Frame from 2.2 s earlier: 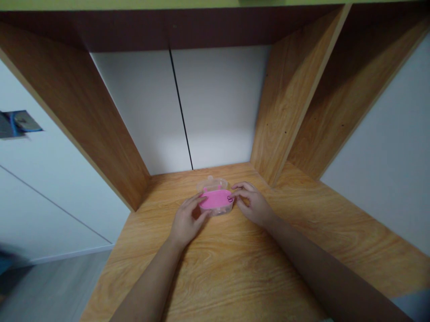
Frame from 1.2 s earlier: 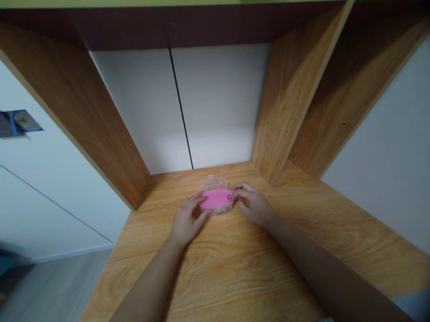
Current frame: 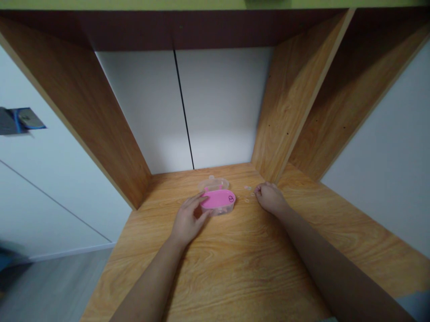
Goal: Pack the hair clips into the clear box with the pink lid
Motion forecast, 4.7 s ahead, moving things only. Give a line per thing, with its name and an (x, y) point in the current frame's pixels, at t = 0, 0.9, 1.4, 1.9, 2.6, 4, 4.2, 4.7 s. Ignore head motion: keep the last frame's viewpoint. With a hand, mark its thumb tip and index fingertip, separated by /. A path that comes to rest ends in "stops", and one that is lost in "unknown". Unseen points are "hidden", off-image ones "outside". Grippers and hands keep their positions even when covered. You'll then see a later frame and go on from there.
clear oval box with pink tray and hinged lid: (218, 199) (218, 199) (218, 200) (218, 200) (225, 205) (222, 203) stops
small white hair clip: (247, 200) (247, 200) (247, 199) (242, 191) (227, 197) stops
small light blue hair clip: (251, 195) hidden hidden hidden hidden (250, 194) (250, 194) (232, 195)
left hand: (210, 211)/(209, 198) (210, 211)/(209, 198) (209, 211)/(208, 197) (210, 211)/(209, 197) (216, 218)/(217, 203) (212, 214)/(212, 200) stops
right hand: (257, 190)/(257, 194) (248, 197)/(248, 200) (249, 198)/(250, 201) (245, 190)/(244, 193) (236, 195)/(234, 196) (250, 191)/(251, 192) (250, 191)/(251, 194) (235, 197)/(233, 196)

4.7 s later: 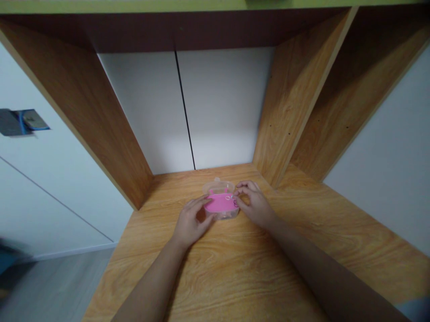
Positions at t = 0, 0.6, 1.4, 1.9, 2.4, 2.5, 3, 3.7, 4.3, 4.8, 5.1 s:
small light blue hair clip: (233, 196) (230, 201) (229, 205) stops
small pink hair clip: (248, 188) (248, 188) (248, 188) (248, 194) (249, 195) (248, 195) (237, 193) (235, 196) stops
right hand: (236, 197)/(235, 197) (233, 201)/(230, 202) (253, 193)/(249, 190) (251, 195)/(250, 196) (249, 195)/(250, 196) (249, 194)/(251, 197) (238, 193)/(238, 195) (236, 199)/(236, 202) stops

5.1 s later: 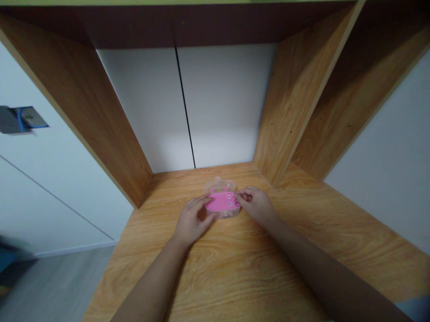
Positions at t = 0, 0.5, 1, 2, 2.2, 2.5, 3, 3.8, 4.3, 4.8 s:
right hand: (237, 197)/(237, 200) (240, 192)/(236, 184) (238, 189)/(237, 177) (243, 185)/(238, 175) (244, 184)/(237, 177) (244, 185)/(237, 189) (235, 196)/(237, 197) (227, 212)/(226, 197) stops

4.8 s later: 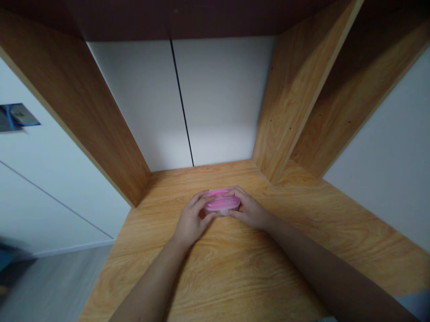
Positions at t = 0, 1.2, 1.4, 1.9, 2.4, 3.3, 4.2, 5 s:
clear oval box with pink tray and hinged lid: (222, 203) (221, 203) (221, 203) (220, 203) (220, 202) (220, 202) (228, 190) (270, 174)
left hand: (216, 213)/(215, 198) (219, 213)/(216, 198) (219, 213)/(216, 198) (218, 213)/(216, 198) (217, 212)/(215, 198) (216, 212)/(212, 194) (215, 211)/(207, 190) (214, 211)/(207, 190)
right hand: (226, 213)/(223, 197) (224, 216)/(223, 197) (223, 215)/(222, 197) (223, 214)/(222, 198) (222, 212)/(223, 197) (225, 213)/(221, 191) (233, 198)/(231, 183) (263, 178)/(275, 172)

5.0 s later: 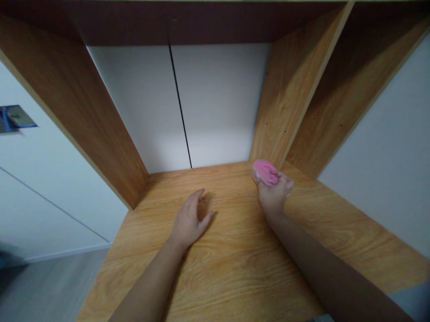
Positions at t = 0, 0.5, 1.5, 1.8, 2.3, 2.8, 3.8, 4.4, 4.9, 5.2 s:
clear oval box with pink tray and hinged lid: (267, 175) (267, 177) (265, 181) (265, 181) (265, 181) (265, 181) (265, 179) (258, 176) (221, 195) (214, 208)
left hand: (212, 212)/(204, 191) (211, 212)/(205, 192) (207, 211)/(206, 195) (208, 213)/(208, 204) (208, 214)/(206, 208) (208, 214)/(206, 207) (208, 214)/(206, 207) (208, 212)/(206, 208) (212, 212)/(201, 188) (218, 219)/(209, 193)
right hand: (260, 179)/(271, 173) (259, 180)/(275, 174) (227, 206)/(222, 190) (226, 211)/(221, 198) (226, 214)/(223, 203) (226, 214)/(223, 202) (259, 182)/(262, 172) (257, 182)/(255, 171) (231, 204)/(220, 188) (223, 216)/(210, 201)

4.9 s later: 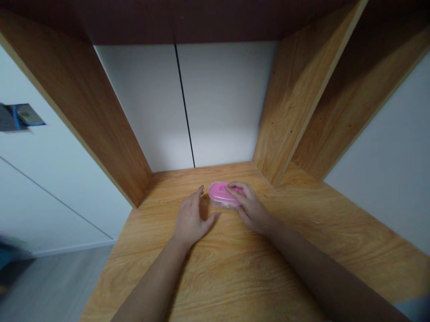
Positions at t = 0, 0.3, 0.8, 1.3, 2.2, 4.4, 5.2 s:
clear oval box with pink tray and hinged lid: (226, 195) (218, 208) (219, 207) (218, 206) (217, 199) (221, 204) (221, 205)
left hand: (216, 213)/(205, 188) (222, 219)/(213, 193) (222, 218)/(214, 196) (220, 216)/(212, 196) (220, 214)/(210, 195) (216, 219)/(203, 186) (216, 221)/(210, 195)
right hand: (235, 204)/(224, 188) (227, 216)/(215, 201) (230, 215)/(219, 202) (236, 213)/(234, 218) (222, 205)/(224, 203) (230, 203)/(230, 180) (228, 214)/(225, 192)

